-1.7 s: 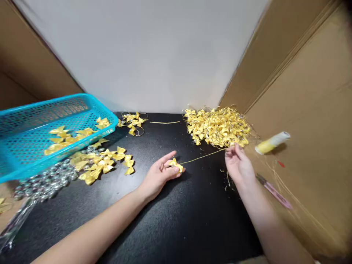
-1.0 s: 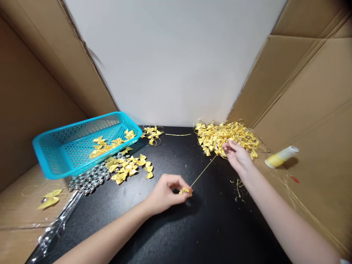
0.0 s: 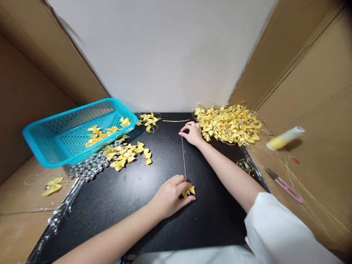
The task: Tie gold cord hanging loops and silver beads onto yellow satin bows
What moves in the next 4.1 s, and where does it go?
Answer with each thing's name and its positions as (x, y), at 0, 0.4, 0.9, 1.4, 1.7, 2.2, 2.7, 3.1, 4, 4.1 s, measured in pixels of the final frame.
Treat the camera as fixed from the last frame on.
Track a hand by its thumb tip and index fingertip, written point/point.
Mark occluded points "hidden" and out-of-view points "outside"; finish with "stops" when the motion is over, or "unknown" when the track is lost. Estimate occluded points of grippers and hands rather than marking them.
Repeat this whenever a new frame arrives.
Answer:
yellow satin bow with silver bead and thread: (189, 191) (189, 196) (190, 192) (186, 176) (189, 176) (192, 179) (190, 181) (185, 176) (189, 180) (189, 181)
left hand: (194, 198)/(192, 190) (191, 199)/(195, 191) (192, 200)/(195, 186) (184, 192)/(190, 183) (186, 198)/(192, 177) (189, 212)/(196, 184) (188, 204)/(196, 183) (185, 187)/(187, 171) (184, 189)/(194, 182) (184, 191)/(193, 183)
right hand: (179, 133)/(180, 133) (179, 133)/(181, 133) (179, 133)/(179, 136) (177, 126)/(178, 128) (182, 131)/(178, 131) (181, 137)/(179, 132) (180, 139)/(178, 131) (178, 140)/(179, 131) (180, 138)/(179, 134) (180, 137)/(179, 134)

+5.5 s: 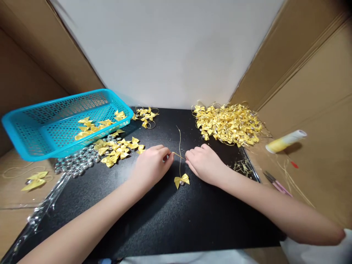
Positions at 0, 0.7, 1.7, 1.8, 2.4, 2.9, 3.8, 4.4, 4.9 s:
yellow satin bow with silver bead and thread: (181, 180) (181, 180) (181, 180) (181, 180) (181, 180) (181, 179) (182, 173) (184, 172) (184, 171)
short gold hanging cord: (178, 155) (185, 169) (185, 173) (185, 176) (186, 186) stops
left hand: (172, 154)/(168, 163) (181, 169)/(178, 170) (182, 174)/(182, 175) (182, 174)/(181, 176) (180, 175)/(181, 172) (180, 181)/(178, 182) (185, 178)/(182, 173) (181, 176)/(181, 176) (180, 176)/(180, 180)
right hand: (188, 159)/(189, 162) (189, 169)/(194, 170) (191, 168)/(195, 173) (190, 169)/(194, 173) (188, 173)/(185, 175) (188, 174)/(188, 181) (187, 175)/(187, 179) (188, 174)/(187, 176) (189, 172)/(188, 175)

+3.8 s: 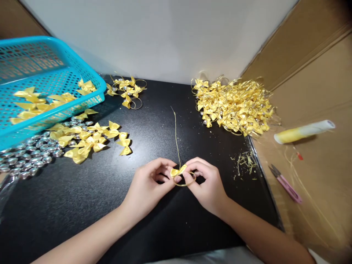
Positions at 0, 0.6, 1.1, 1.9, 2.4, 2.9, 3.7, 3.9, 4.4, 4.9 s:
yellow satin bow with silver bead and thread: (178, 172) (180, 171) (181, 170) (180, 171) (180, 172) (180, 172) (179, 174) (179, 174) (176, 170) (170, 163)
short gold hanging cord: (185, 185) (186, 185) (186, 186) (183, 190) (184, 192) (183, 191) (179, 183) (179, 184) (171, 182) (164, 173)
left hand: (181, 178)/(177, 171) (177, 175)/(177, 177) (175, 175)/(175, 181) (180, 176)/(179, 177) (182, 177)/(180, 177) (182, 177)/(180, 177) (179, 179)/(177, 183) (181, 178)/(178, 184) (179, 173)/(173, 177) (172, 163)/(168, 168)
right hand: (184, 174)/(184, 179) (186, 173)/(184, 177) (187, 172)/(186, 176) (185, 174)/(184, 178) (185, 174)/(184, 179) (184, 174)/(183, 179) (182, 173)/(178, 171) (182, 174)/(179, 181) (173, 189)/(179, 187) (178, 216)/(184, 219)

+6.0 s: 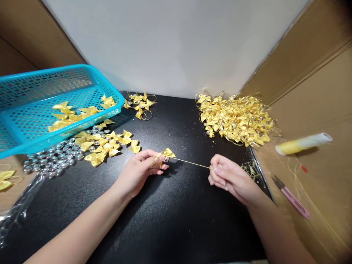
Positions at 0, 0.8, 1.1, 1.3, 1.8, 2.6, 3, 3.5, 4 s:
yellow satin bow with silver bead and thread: (165, 155) (167, 160) (163, 181) (168, 221) (172, 200) (179, 180) (178, 179) (169, 164) (163, 163)
short gold hanging cord: (156, 160) (159, 168) (142, 185) (144, 230) (153, 207) (168, 189) (166, 186) (154, 173) (145, 172)
left hand: (167, 158)/(160, 161) (168, 161)/(161, 164) (160, 180)/(155, 179) (162, 222)/(163, 213) (171, 201)/(166, 199) (181, 180)/(175, 185) (180, 180)/(174, 184) (168, 167)/(165, 170) (162, 165)/(163, 164)
right hand: (213, 167)/(217, 172) (216, 213)/(234, 218) (201, 194)/(219, 198) (201, 175)/(215, 185) (209, 159)/(206, 160) (234, 142)/(240, 143) (254, 138)/(257, 141) (246, 149)/(246, 153) (270, 180)/(263, 182)

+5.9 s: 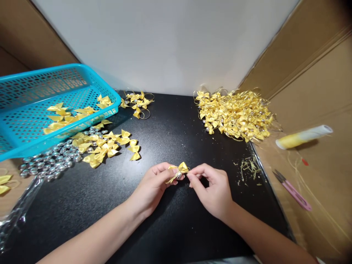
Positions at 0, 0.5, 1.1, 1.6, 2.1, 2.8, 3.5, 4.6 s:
left hand: (182, 169)/(178, 176) (182, 170)/(179, 177) (185, 173)/(179, 179) (182, 171)/(179, 177) (184, 174)/(179, 178) (186, 176)/(179, 180) (185, 172)/(179, 178) (184, 171)/(179, 178)

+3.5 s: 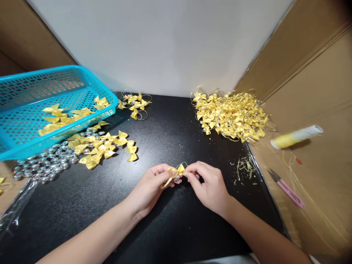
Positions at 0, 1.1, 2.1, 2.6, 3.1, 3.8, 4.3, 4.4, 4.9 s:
short gold hanging cord: (166, 183) (167, 183) (166, 183) (165, 182) (166, 183) (166, 183) (169, 186) (172, 187) (179, 184)

